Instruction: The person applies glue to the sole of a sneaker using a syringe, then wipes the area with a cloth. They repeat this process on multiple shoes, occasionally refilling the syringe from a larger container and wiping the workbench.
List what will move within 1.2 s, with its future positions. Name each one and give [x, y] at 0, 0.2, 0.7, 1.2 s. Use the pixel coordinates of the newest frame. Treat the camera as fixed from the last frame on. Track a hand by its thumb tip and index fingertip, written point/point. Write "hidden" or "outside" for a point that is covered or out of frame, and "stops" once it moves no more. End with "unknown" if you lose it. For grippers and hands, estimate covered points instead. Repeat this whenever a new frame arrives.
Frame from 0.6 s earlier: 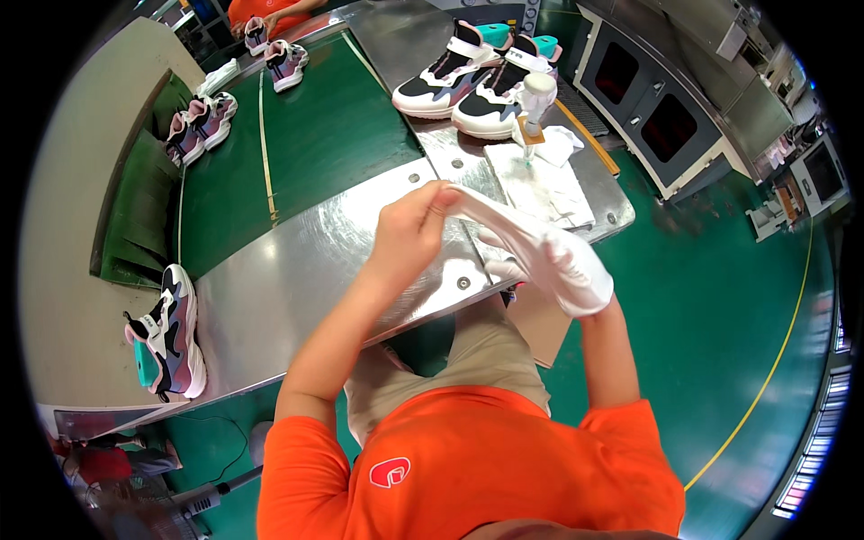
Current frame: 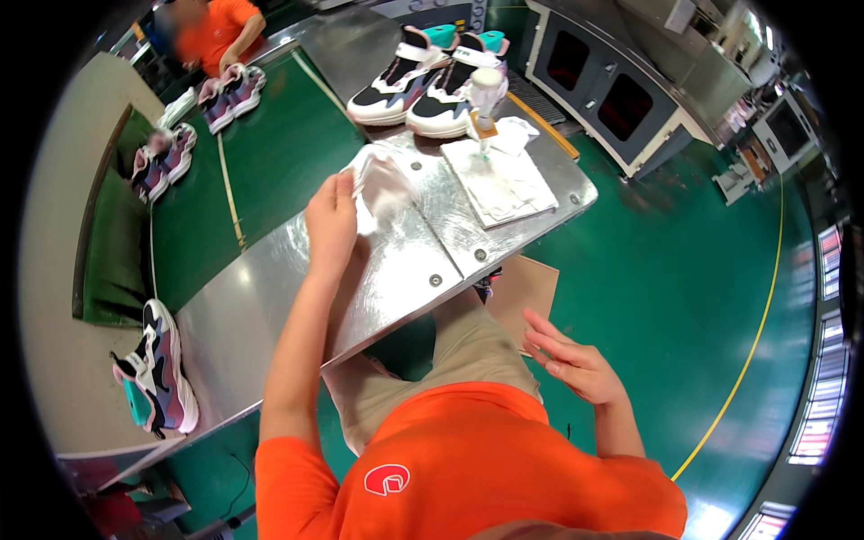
white fabric glove: [382, 181] [387, 171] [418, 189] [408, 182]
left hand: [365, 177]/[376, 186] [404, 205]/[399, 190] [422, 231]/[418, 182] [431, 248]/[428, 217]
right hand: [540, 356]/[527, 326] [540, 385]/[535, 382] [523, 391]/[525, 408] [546, 400]/[542, 404]

